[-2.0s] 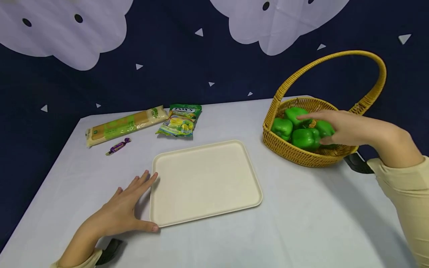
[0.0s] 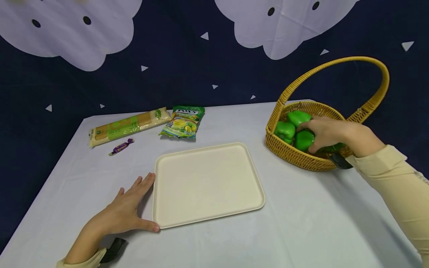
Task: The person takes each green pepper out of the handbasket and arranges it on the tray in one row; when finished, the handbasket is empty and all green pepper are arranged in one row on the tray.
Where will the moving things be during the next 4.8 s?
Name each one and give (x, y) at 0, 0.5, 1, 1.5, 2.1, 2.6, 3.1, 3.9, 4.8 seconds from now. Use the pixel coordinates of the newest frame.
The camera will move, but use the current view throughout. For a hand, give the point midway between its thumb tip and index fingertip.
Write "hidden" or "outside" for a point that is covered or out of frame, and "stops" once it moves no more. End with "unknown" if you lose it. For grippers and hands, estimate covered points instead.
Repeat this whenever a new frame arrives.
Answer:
green bell pepper: (308, 141) (307, 140) (310, 136) (311, 130) (297, 129) (272, 133) (248, 136) (217, 143) (191, 151)
right hand: (305, 142) (308, 140) (309, 132) (311, 128) (300, 127) (274, 131) (253, 134) (218, 142) (189, 152)

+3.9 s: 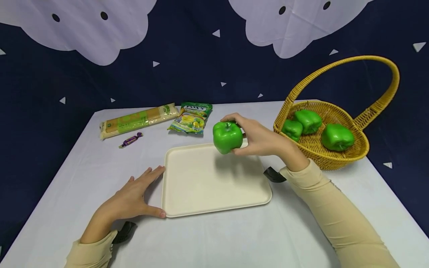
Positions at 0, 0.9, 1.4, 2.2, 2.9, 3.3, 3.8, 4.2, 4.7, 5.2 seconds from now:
green bell pepper: (228, 137) (202, 144) (187, 149) (179, 152) stops
right hand: (227, 138) (198, 146) (183, 151) (175, 154) (172, 153) (173, 152) (176, 151) (196, 144) (241, 142) (284, 136)

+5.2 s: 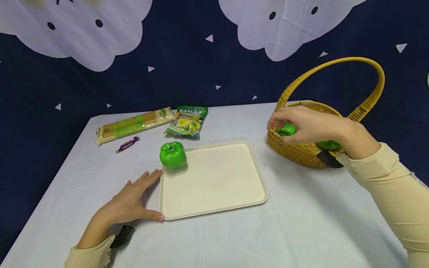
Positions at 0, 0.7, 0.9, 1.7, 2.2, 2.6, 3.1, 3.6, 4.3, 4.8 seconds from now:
green bell pepper: (286, 130) (286, 130) (287, 130) (287, 132) (288, 134) (289, 134) (289, 133) (293, 124) (299, 121) (291, 123)
right hand: (278, 136) (289, 130) (288, 130) (287, 135) (289, 132) (290, 135) (288, 135) (291, 126) (292, 124) (285, 124)

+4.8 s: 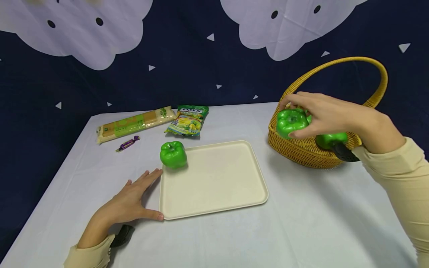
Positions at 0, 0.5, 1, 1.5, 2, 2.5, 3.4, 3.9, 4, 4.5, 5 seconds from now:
green bell pepper: (293, 124) (263, 125) (236, 128) (220, 135) (209, 143) (203, 149) (200, 150) stops
right hand: (286, 124) (258, 123) (232, 125) (216, 131) (205, 140) (198, 145) (195, 147) (194, 149) (193, 149) (193, 149) (202, 145)

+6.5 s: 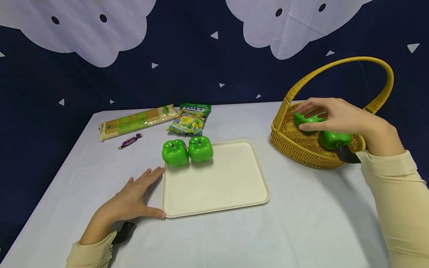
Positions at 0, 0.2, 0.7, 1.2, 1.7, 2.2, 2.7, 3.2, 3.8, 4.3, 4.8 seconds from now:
green bell pepper: (308, 121) (308, 121) (308, 121) (308, 121) (309, 121) (305, 124) (306, 124) (306, 123) (310, 118) (316, 113) (320, 110)
right hand: (299, 120) (305, 113) (309, 111) (308, 115) (308, 117) (305, 119) (305, 119) (304, 120) (310, 115) (317, 109) (319, 107)

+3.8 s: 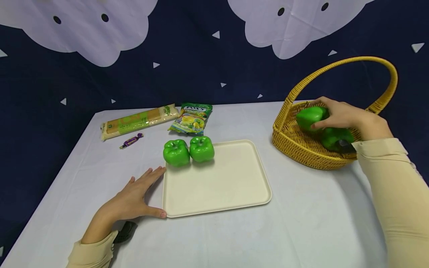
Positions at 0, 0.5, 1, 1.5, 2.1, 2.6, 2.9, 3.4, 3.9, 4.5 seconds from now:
green bell pepper: (312, 118) (318, 113) (322, 110) (321, 110) (308, 114) (286, 117) (273, 119) (253, 125) (240, 132) (230, 139)
right hand: (312, 115) (319, 109) (322, 107) (319, 108) (305, 112) (282, 116) (269, 118) (251, 127) (239, 132) (228, 138)

